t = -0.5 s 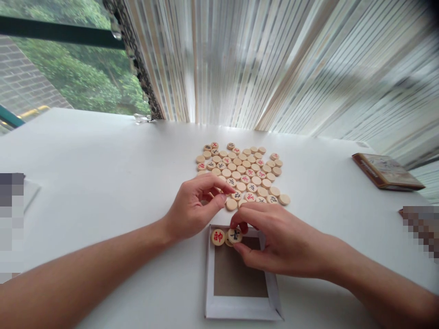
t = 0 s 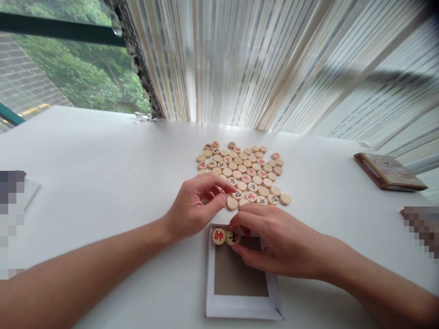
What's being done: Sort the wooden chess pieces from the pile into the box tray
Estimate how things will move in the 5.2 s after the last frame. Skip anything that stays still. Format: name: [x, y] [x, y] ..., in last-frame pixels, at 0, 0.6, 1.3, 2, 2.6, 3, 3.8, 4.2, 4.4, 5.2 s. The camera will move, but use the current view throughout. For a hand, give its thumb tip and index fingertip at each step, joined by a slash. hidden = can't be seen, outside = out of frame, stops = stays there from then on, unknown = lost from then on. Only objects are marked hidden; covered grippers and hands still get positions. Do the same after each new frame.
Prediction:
left hand: [227, 195]/[236, 194] [228, 196]/[236, 194] [229, 196]/[236, 195] [218, 184]/[228, 193] [210, 173]/[220, 182] [203, 167]/[206, 184] [211, 175]/[195, 198] [210, 176]/[191, 196] stops
right hand: [239, 244]/[237, 242] [240, 244]/[236, 242] [252, 187]/[263, 204] [283, 187]/[269, 219] [280, 189]/[266, 220] [278, 190]/[267, 221] [276, 188]/[266, 218] [274, 188]/[263, 216] stops

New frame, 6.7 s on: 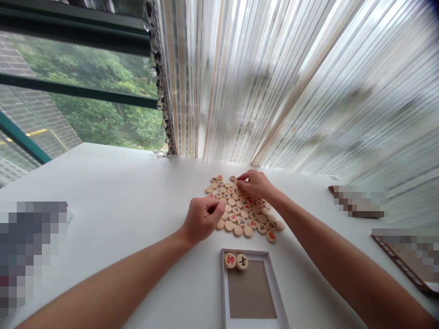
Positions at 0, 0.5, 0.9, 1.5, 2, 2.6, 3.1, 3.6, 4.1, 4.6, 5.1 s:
round wooden chess piece with red 士 character: [238, 182] [246, 183] [256, 216] [242, 213] [246, 219] [247, 219] [248, 220] [247, 218] [248, 222] stops
left hand: [224, 203]/[209, 217] [225, 204]/[210, 219] [227, 206]/[213, 221] [242, 217]/[240, 213] [248, 226]/[246, 211] [249, 220]/[248, 217] [247, 224]/[247, 219] [246, 223]/[249, 216] [251, 227]/[250, 220] [249, 225]/[248, 221] [248, 229]/[247, 220]
right hand: [236, 181]/[237, 178] [240, 182]/[244, 181] [258, 215]/[254, 209] [245, 225]/[246, 213] [251, 222]/[248, 215] [251, 221]/[246, 215] [250, 226]/[249, 218] [249, 222]/[247, 217] [250, 227]/[248, 221] [247, 228]/[247, 219] [245, 228]/[248, 221]

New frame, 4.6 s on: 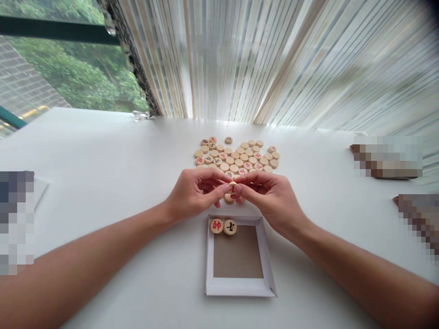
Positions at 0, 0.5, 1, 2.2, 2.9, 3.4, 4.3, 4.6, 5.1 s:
left hand: [236, 190]/[235, 186] [235, 195]/[235, 185] [235, 189]/[236, 183] [237, 197]/[240, 183] [235, 197]/[238, 184] [237, 196]/[239, 184] [234, 187]/[235, 187] [236, 190]/[241, 185] [235, 190]/[240, 175]
right hand: [229, 193]/[233, 183] [228, 194]/[235, 186] [231, 190]/[234, 183] [231, 196]/[237, 183] [229, 195]/[238, 187] [233, 204]/[238, 184] [233, 193]/[237, 186] [232, 192]/[239, 187] [234, 187]/[233, 176]

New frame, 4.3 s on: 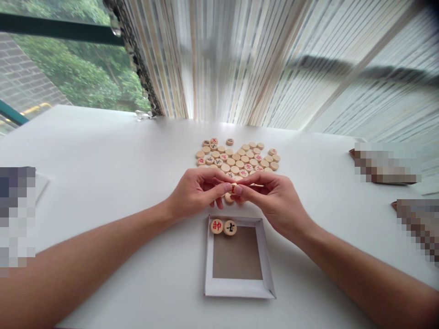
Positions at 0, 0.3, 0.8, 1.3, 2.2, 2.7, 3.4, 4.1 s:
left hand: [234, 188]/[235, 187] [236, 190]/[242, 186] [235, 191]/[240, 176] [238, 197]/[244, 181] [238, 192]/[234, 181] [237, 192]/[237, 179] [237, 194]/[234, 179] [237, 193]/[233, 183]
right hand: [233, 194]/[237, 187] [233, 192]/[239, 188] [234, 188]/[234, 177] [232, 201]/[237, 186] [235, 187]/[233, 179] [237, 185]/[233, 175] [236, 192]/[236, 177] [233, 195]/[232, 180]

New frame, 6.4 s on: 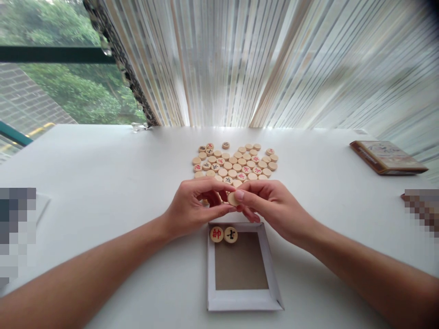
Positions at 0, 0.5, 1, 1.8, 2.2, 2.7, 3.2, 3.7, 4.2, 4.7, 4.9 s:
round wooden chess piece with red 士 character: [234, 198] [235, 200] [235, 198] [236, 202] [235, 204] [240, 203] [251, 238] [244, 237] stops
left hand: [237, 209]/[236, 195] [236, 207]/[237, 196] [237, 208]/[237, 193] [230, 204]/[234, 205] [228, 205]/[232, 204] [225, 204]/[234, 200] [219, 196]/[230, 193] stops
right hand: [228, 196]/[238, 210] [222, 212]/[235, 209] [225, 209]/[233, 207] [230, 210]/[227, 205] [229, 210]/[224, 207] [238, 212]/[235, 204] [254, 244]/[249, 242] [247, 239]/[240, 237] [249, 236]/[245, 238] [252, 238]/[248, 237] [258, 231]/[257, 234]

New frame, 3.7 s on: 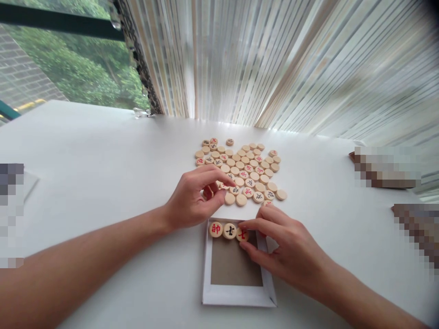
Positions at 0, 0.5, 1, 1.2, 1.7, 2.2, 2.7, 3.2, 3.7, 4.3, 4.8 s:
right hand: [246, 236]/[239, 234] [248, 233]/[244, 235] [251, 236]/[247, 234] [258, 229]/[257, 231] [268, 207]/[275, 222] [268, 204]/[277, 222] [268, 203]/[277, 222] [267, 205]/[277, 223] [252, 173]/[251, 182] [213, 139]/[211, 139] [211, 140]/[212, 134]

